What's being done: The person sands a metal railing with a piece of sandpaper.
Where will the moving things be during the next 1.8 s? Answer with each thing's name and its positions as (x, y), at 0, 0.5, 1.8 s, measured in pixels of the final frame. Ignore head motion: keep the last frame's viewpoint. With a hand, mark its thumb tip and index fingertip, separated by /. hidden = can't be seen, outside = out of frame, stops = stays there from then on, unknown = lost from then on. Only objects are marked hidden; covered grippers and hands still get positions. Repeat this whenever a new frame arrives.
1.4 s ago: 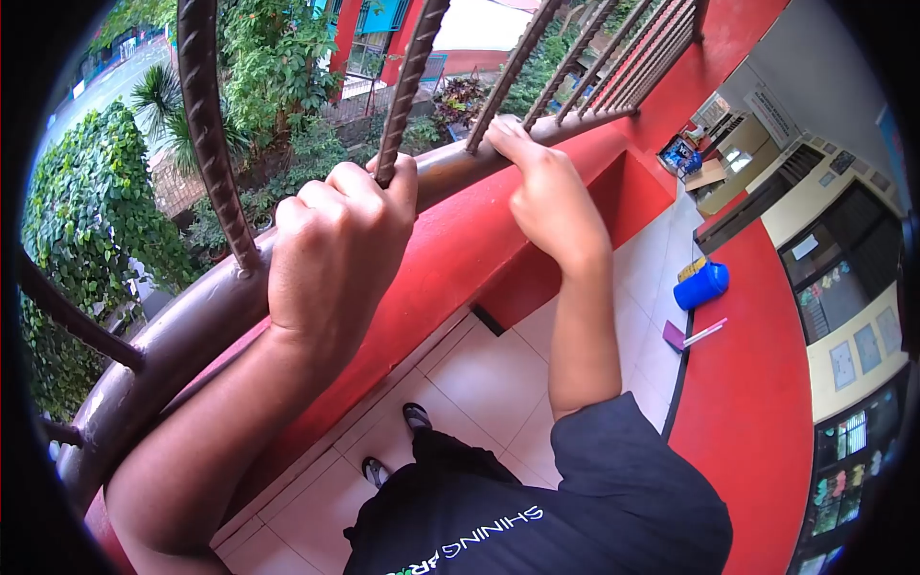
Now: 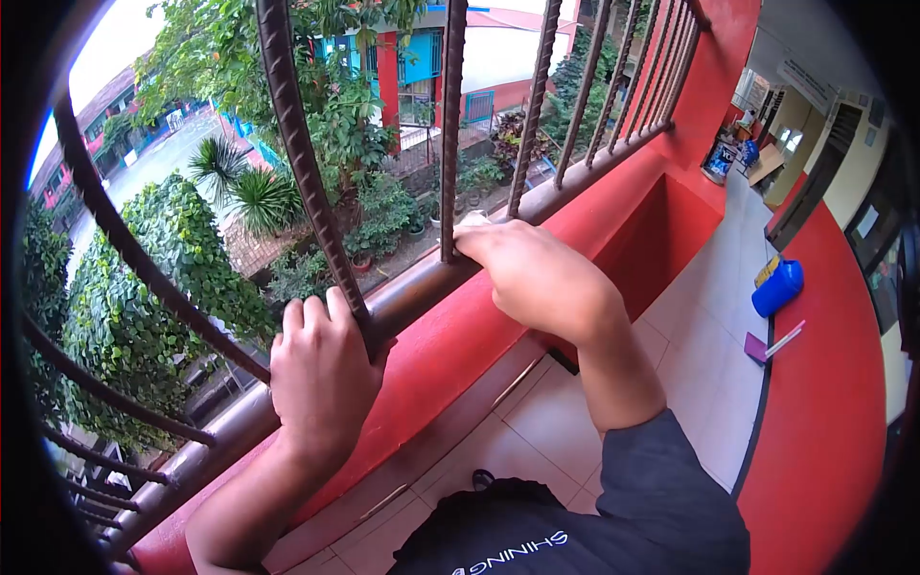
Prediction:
left hand: (379, 339)/(334, 319) (362, 337)/(337, 339) (366, 335)/(336, 328)
right hand: (498, 256)/(462, 249) (488, 264)/(463, 226) (520, 269)/(472, 228)

